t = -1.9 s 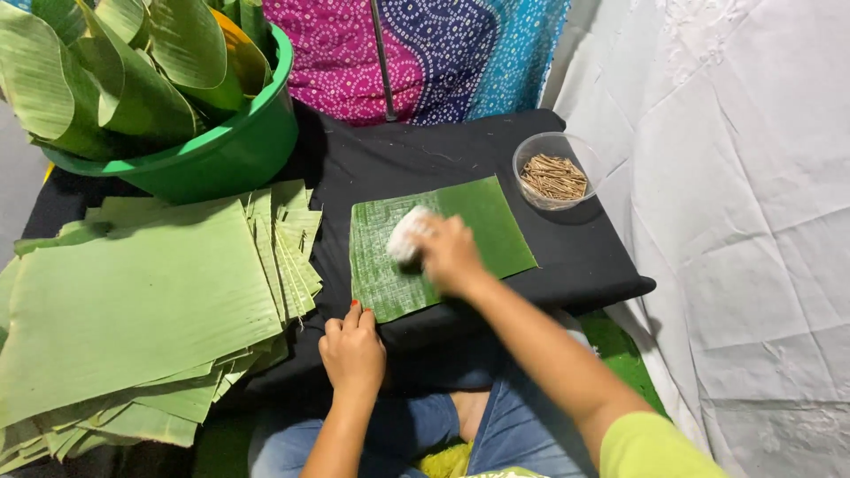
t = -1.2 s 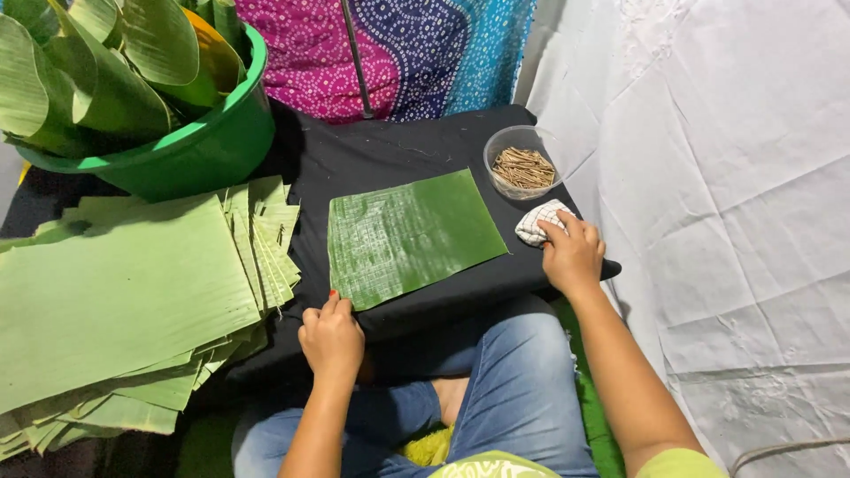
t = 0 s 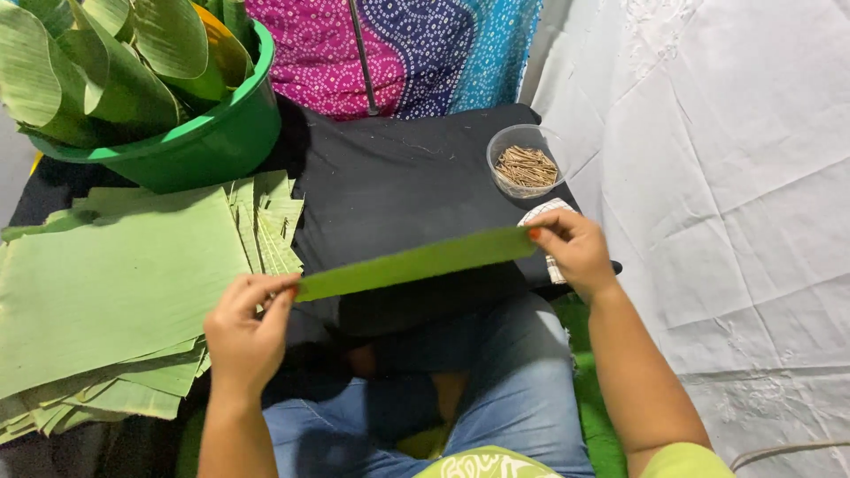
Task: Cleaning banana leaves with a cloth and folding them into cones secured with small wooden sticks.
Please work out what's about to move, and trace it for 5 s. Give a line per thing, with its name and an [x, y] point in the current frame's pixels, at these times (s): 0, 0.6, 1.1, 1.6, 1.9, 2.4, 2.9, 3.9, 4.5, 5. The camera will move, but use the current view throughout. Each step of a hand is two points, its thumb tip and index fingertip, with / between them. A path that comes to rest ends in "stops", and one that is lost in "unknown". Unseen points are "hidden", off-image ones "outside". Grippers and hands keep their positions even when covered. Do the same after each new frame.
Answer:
glossy green banana leaf: [416, 263] [405, 230] [397, 229] [397, 229] [406, 233] [413, 232] [415, 237] [396, 236] [407, 245] [406, 271]
left hand: [289, 293]/[296, 277] [308, 192]/[311, 187] [328, 216]/[323, 194] [340, 288]/[316, 280] [386, 268]/[346, 252] [386, 278]/[385, 249] [446, 282]/[452, 269] [327, 243]/[316, 234] [394, 280]/[382, 217] [378, 327]/[394, 285]
right hand: [531, 235]/[528, 227] [479, 180]/[475, 178] [446, 214]/[436, 196] [429, 233]/[420, 223] [425, 235]/[419, 229] [397, 211]/[397, 214] [401, 222]/[402, 222] [408, 256]/[411, 252] [400, 271]/[405, 274] [406, 274]/[423, 288]

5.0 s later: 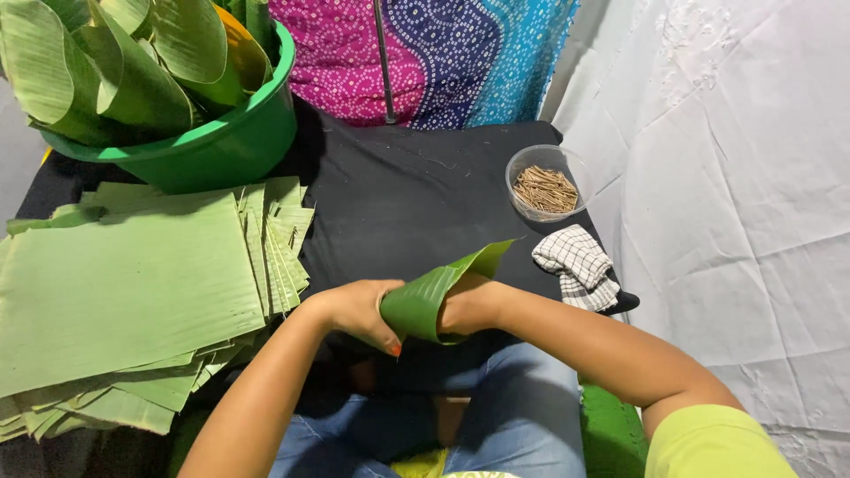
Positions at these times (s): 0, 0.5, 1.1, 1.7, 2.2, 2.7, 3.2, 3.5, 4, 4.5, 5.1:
glossy green banana leaf: [428, 299] [428, 334] [420, 263] [432, 248] [426, 245] [436, 246] [456, 241] [458, 235] [447, 204] [437, 203] [439, 202]
left hand: [396, 359]/[413, 311] [375, 382]/[412, 363] [386, 344]/[418, 327] [432, 289]/[435, 299] [434, 271]/[439, 268] [421, 264]/[442, 248] [471, 305]/[432, 252] [466, 297]/[436, 250] [452, 238]/[436, 213] stops
right hand: [429, 305]/[446, 321] [443, 329]/[477, 346] [478, 263]/[469, 266] [446, 300]/[443, 304] [442, 296]/[444, 300] [441, 290]/[467, 234] [453, 278]/[488, 227] [455, 277]/[490, 225] [545, 216]/[543, 204] [542, 187]/[533, 190] [518, 194]/[525, 196]

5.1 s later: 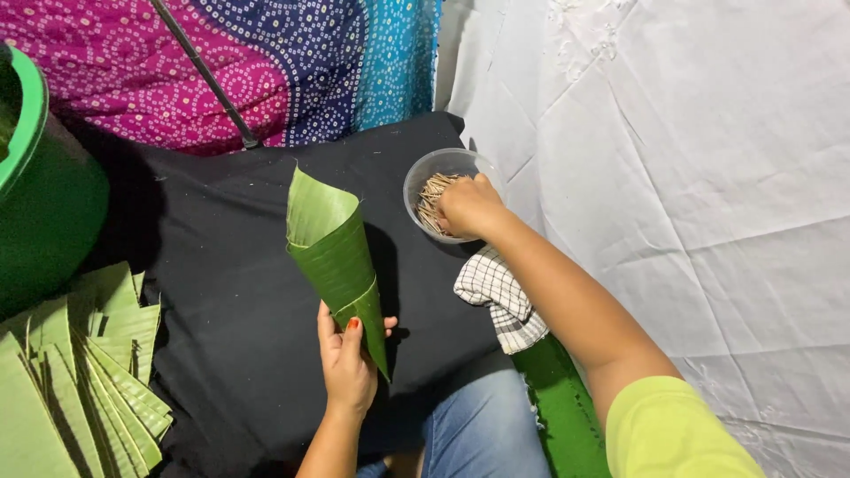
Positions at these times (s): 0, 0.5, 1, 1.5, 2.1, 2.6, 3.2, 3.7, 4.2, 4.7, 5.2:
glossy green banana leaf: [337, 266] [345, 268] [347, 268] [341, 275] [345, 271] [344, 274] [344, 270] [353, 265] [352, 265] [362, 274] [360, 286]
small wooden stick: hidden [437, 215] [374, 324] [363, 339] [358, 335] [376, 328] [361, 338] [368, 331] [374, 324] [380, 318] [382, 321]
left hand: [358, 322]/[338, 286] [356, 321]/[331, 288] [350, 329]/[325, 292] [345, 331]/[318, 294] [342, 330]/[324, 293] [340, 330]/[322, 292] [343, 331]/[322, 291] [349, 331]/[327, 292] [348, 330]/[326, 290] [352, 334]/[328, 287] [350, 341]/[327, 293]
right hand: [443, 221]/[452, 221] [446, 223]/[436, 210] [377, 329]/[376, 325] [372, 334]/[370, 341] [365, 327]/[365, 330] [383, 325]/[381, 307] [380, 336]/[372, 338] [376, 327]/[372, 333] [373, 325]/[369, 331] [392, 322]/[380, 321] [399, 323]/[386, 324]

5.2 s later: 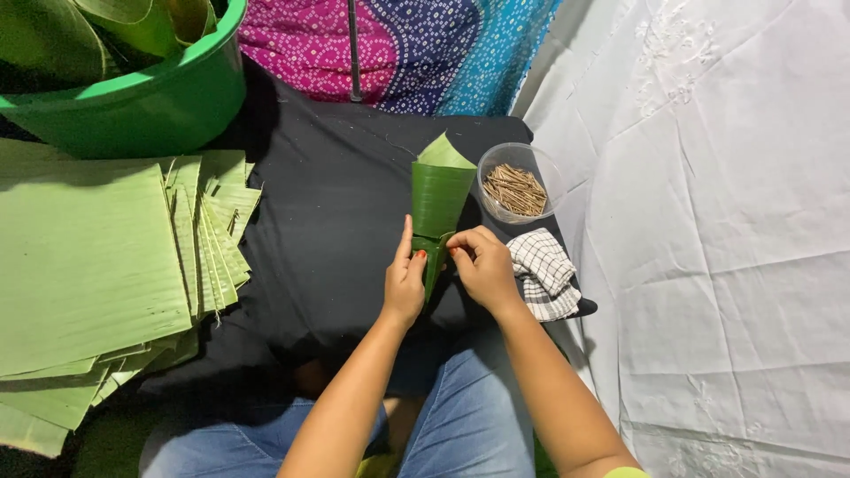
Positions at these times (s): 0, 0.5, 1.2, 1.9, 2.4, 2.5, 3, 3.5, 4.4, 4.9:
glossy green banana leaf: [437, 212] [442, 206] [447, 203] [444, 204] [447, 205] [449, 208] [441, 220] [430, 230] stops
small wooden stick: [445, 246] [439, 250] [437, 255] [443, 253] [445, 249] [445, 248] [444, 252] [442, 261] stops
left hand: [419, 252]/[409, 214] [419, 256]/[407, 217] [427, 260]/[413, 216] [433, 268]/[424, 243] [430, 260]/[418, 236] [421, 258]/[422, 235] [418, 270]/[426, 241] [425, 269]/[434, 274] [429, 276]/[430, 275] [425, 278]/[431, 277]
right hand: [457, 251]/[448, 248] [452, 256]/[445, 254] [444, 257]/[446, 250] [450, 256]/[457, 251] [450, 251]/[461, 250] [451, 251]/[461, 252] [449, 253]/[460, 258] [452, 264]/[457, 269] [445, 263]/[462, 262] [438, 266]/[461, 259]

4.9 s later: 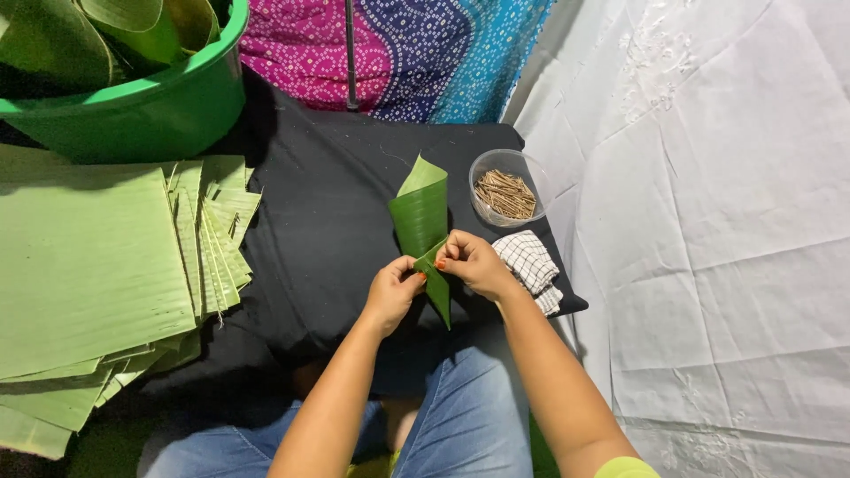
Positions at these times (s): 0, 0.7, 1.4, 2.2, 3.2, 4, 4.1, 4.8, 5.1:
glossy green banana leaf: [422, 228] [420, 225] [409, 190] [326, 94] outside outside stops
left hand: [423, 278]/[429, 276] [431, 275]/[427, 273] [422, 265]/[369, 225] [334, 195]/[294, 130] [249, 15]/outside [269, 110]/[267, 57] [257, 162]/[266, 110] [126, 373]/[108, 338] outside
right hand: [435, 265]/[458, 258] [439, 259]/[453, 249] [423, 263]/[436, 209] [327, 192]/[331, 127] [259, 36]/[264, 10] [257, 61]/outside [262, 70]/outside [234, 208]/[230, 148] [216, 271]/[206, 235]

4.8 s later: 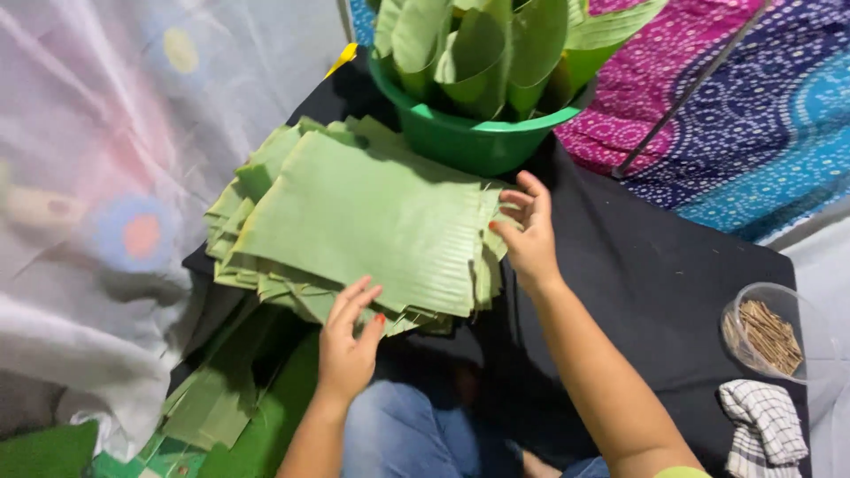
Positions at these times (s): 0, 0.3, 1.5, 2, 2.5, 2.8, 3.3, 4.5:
white checkered cloth: [764, 428] [764, 428] [764, 428] [764, 428] [738, 404] [769, 402] [492, 294] [545, 284]
pale green banana leaf: [368, 222] [368, 222] [530, 285] [593, 322] [614, 331] stops
left hand: [380, 323]/[381, 291] [275, 255]/[254, 231] [422, 295]/[428, 261] [483, 327]/[487, 316] [486, 334]/[490, 329] [492, 339]/[498, 326] [490, 337]/[480, 323] [486, 338]/[487, 333]
right hand: [498, 228]/[520, 178] [461, 273]/[468, 241] [626, 376]/[630, 356] [694, 424]/[696, 404] [754, 441]/[779, 419] [796, 456]/[812, 429] [516, 324]/[504, 305] [569, 309]/[552, 290]

